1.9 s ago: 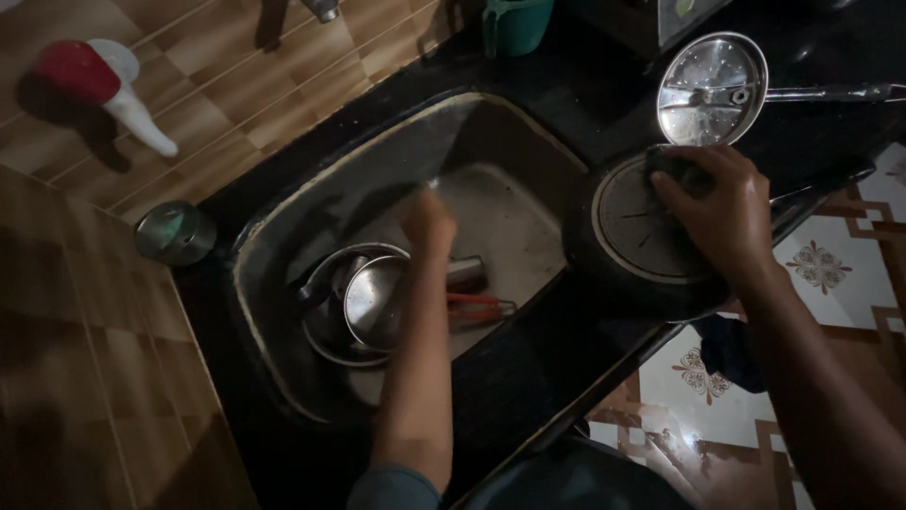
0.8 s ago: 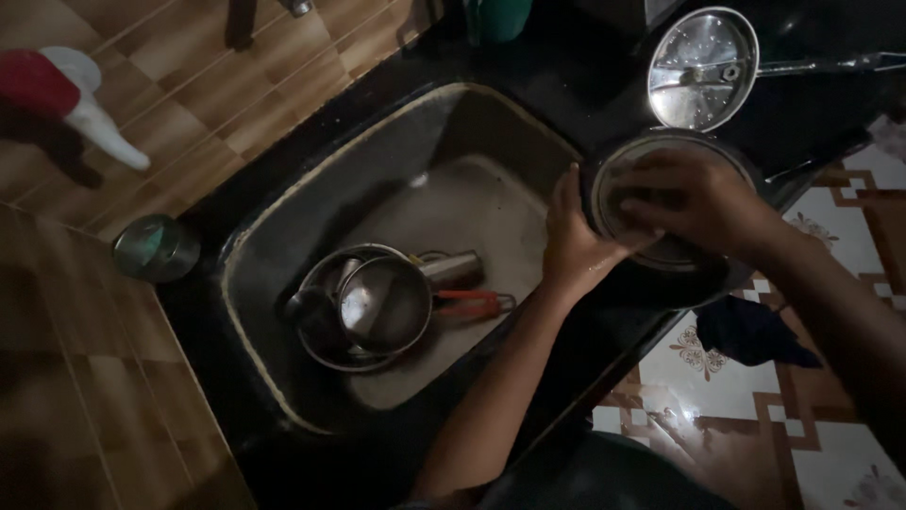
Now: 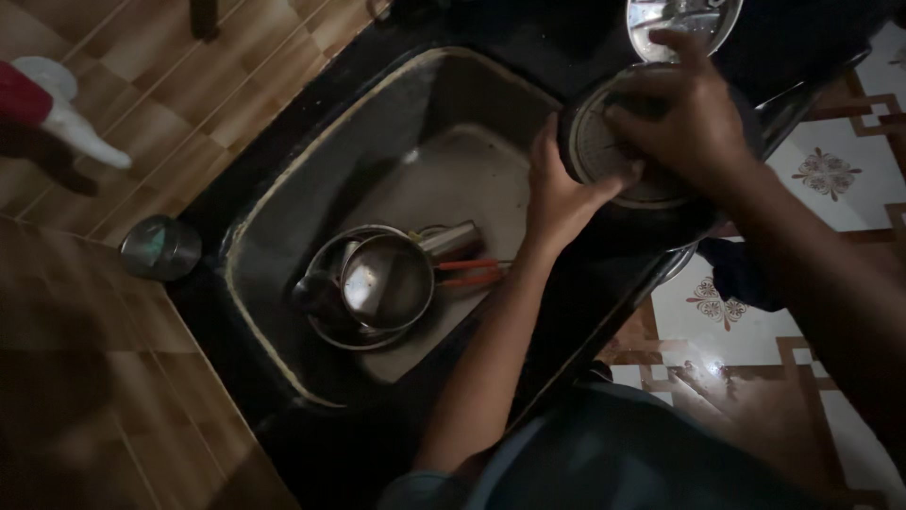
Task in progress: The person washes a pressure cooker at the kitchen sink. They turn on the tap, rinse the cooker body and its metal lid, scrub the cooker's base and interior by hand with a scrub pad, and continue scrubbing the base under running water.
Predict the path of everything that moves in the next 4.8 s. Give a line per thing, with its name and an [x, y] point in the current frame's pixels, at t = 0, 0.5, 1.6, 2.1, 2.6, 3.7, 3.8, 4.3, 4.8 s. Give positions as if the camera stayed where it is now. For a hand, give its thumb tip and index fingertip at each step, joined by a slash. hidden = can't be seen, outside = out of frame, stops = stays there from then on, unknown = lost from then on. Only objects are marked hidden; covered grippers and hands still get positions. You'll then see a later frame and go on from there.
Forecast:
dark green scrub pad: [640, 106] [635, 89] [618, 136] [650, 154] [653, 158] [688, 130] [682, 131] [694, 129] [676, 126]
left hand: [630, 174]/[566, 111] [627, 175]/[561, 116] [632, 179]/[567, 116] [637, 183]/[552, 123] [636, 184]/[552, 119] [637, 190]/[640, 183] [635, 186]/[639, 178] [413, 127]/[419, 134] [517, 146]/[513, 139]
right hand: [624, 120]/[634, 92] [617, 100]/[623, 73] [599, 150]/[587, 127] [630, 165]/[618, 141] [635, 171]/[622, 147] [661, 136]/[666, 107] [657, 140]/[659, 115] [671, 136]/[672, 113] [658, 146]/[670, 111]

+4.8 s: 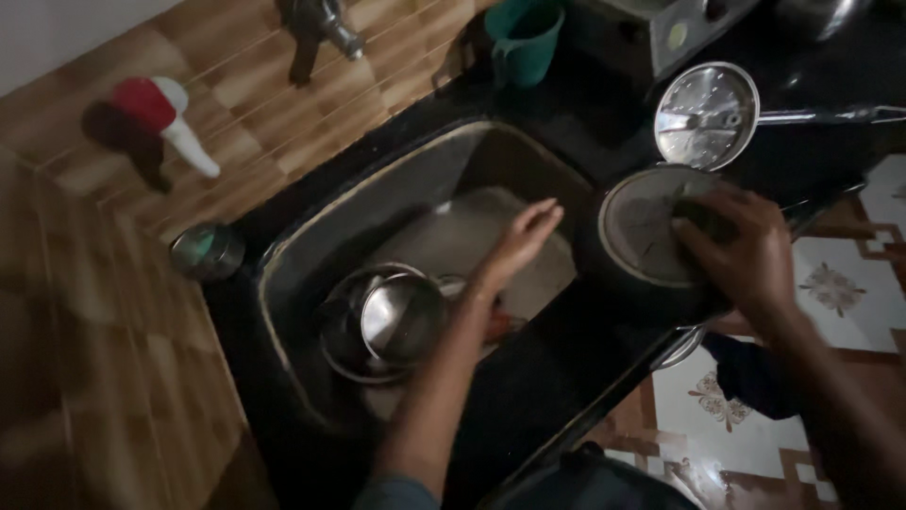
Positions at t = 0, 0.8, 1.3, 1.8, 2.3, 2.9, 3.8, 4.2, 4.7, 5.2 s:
black pressure cooker body: [661, 238] [685, 240] [686, 243] [691, 250] [690, 250] [685, 253] [696, 249] [693, 246] [682, 236] [696, 235]
dark green scrub pad: [699, 217] [723, 218] [715, 195] [646, 240] [656, 204] [735, 242] [699, 277] [667, 251] [722, 193] [716, 190]
left hand: [554, 214]/[551, 206] [635, 230]/[593, 205] [654, 273]/[600, 205] [655, 278]/[629, 217] [653, 279]/[606, 205] [650, 267]/[594, 210] [616, 194]/[614, 181] [616, 197]/[609, 181] [609, 192]/[607, 178] [615, 189]/[612, 176]
right hand: [681, 232]/[695, 204] [701, 226]/[711, 196] [698, 200]/[712, 172] [633, 250]/[618, 225] [640, 215]/[638, 197] [708, 240]/[716, 220] [686, 266]/[684, 241] [654, 251]/[656, 222] [716, 199]/[719, 177] [712, 200]/[717, 171]

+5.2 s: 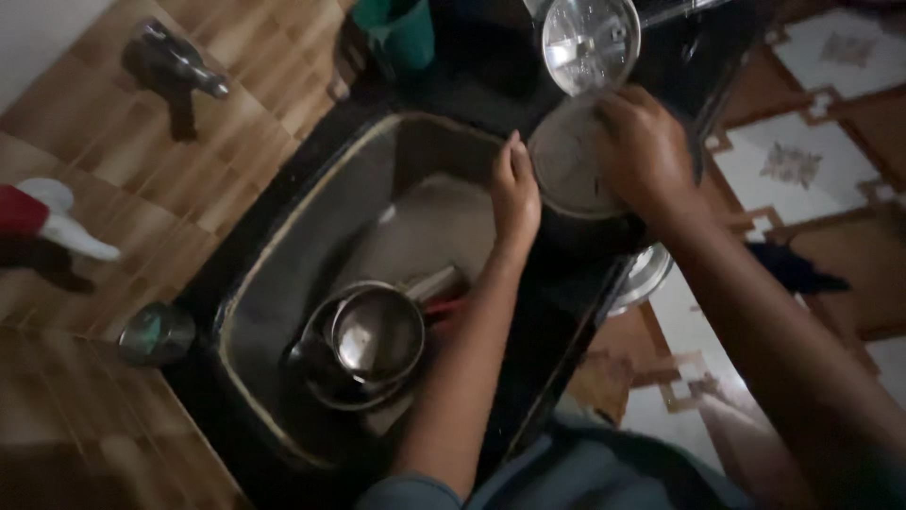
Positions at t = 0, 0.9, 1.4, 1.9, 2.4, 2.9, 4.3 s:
dark green scrub pad: [606, 119] [636, 136] [585, 132] [559, 159] [556, 159] [567, 186] [573, 174]
right hand: [604, 130]/[601, 100] [613, 143]/[618, 114] [568, 154]/[557, 131] [547, 174]/[533, 161] [546, 183]/[535, 177] [566, 207]/[556, 207] [562, 194]/[554, 171]

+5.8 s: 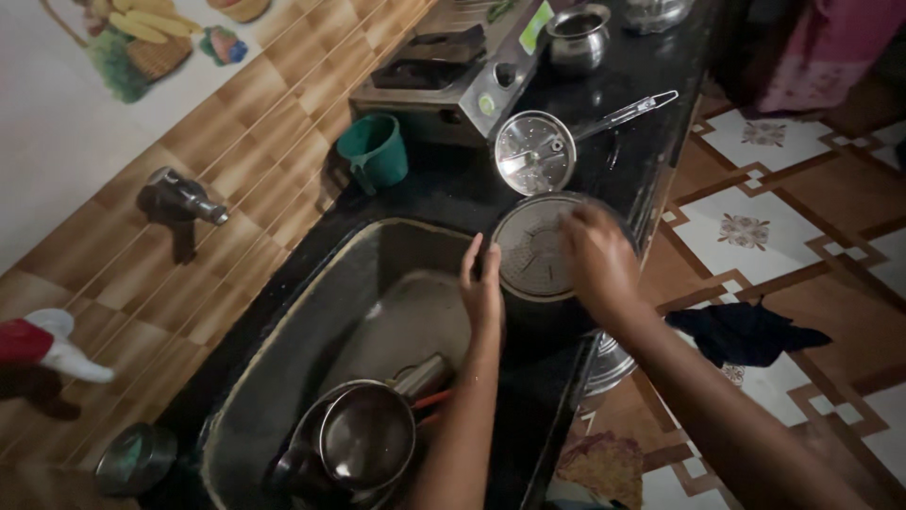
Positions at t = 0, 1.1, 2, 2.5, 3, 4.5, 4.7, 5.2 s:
dark green scrub pad: [572, 224] [554, 251] [552, 246] [516, 234] [517, 225] [523, 281] [554, 284] [576, 284]
right hand: [566, 244]/[556, 222] [548, 257]/[539, 239] [549, 259]/[539, 238] [509, 242]/[501, 223] [510, 238]/[503, 226] [526, 299]/[516, 297] [557, 300]/[557, 305] [575, 300]/[573, 303]

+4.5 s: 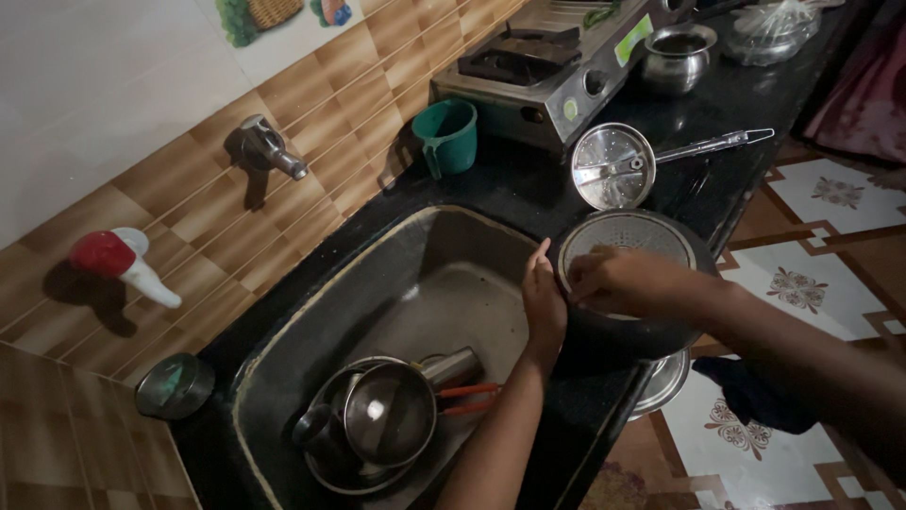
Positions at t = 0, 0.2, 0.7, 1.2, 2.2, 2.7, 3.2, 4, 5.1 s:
dark green scrub pad: [589, 290] [620, 300] [643, 303] [615, 263] [609, 239] [610, 235] [621, 235] [616, 286] [619, 266]
left hand: [539, 259]/[550, 240] [539, 256]/[549, 238] [564, 255]/[552, 241] [575, 258]/[550, 239] [570, 263]/[548, 244] [573, 268]/[549, 241] [573, 265]/[548, 240] [539, 252]/[547, 236] [557, 240]/[546, 233]
right hand: [589, 309]/[579, 306] [621, 315]/[619, 321] [640, 319]/[636, 322] [608, 276]/[594, 264] [599, 249]/[592, 231] [600, 245]/[598, 224] [609, 247]/[604, 228] [608, 307]/[583, 296] [610, 267]/[608, 245]

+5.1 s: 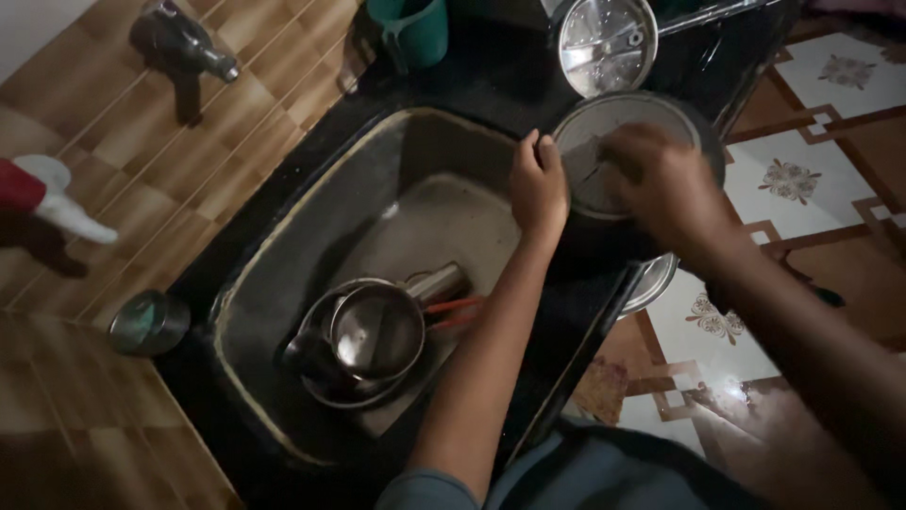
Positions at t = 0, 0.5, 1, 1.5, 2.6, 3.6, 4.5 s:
dark green scrub pad: [620, 163] [638, 163] [630, 174] [647, 159] [601, 164] [611, 165] [620, 167]
right hand: [610, 165]/[609, 138] [627, 165]/[623, 139] [621, 177]/[616, 158] [642, 160]/[640, 134] [594, 173]/[583, 147] [611, 161]/[603, 142] [612, 166]/[608, 149]

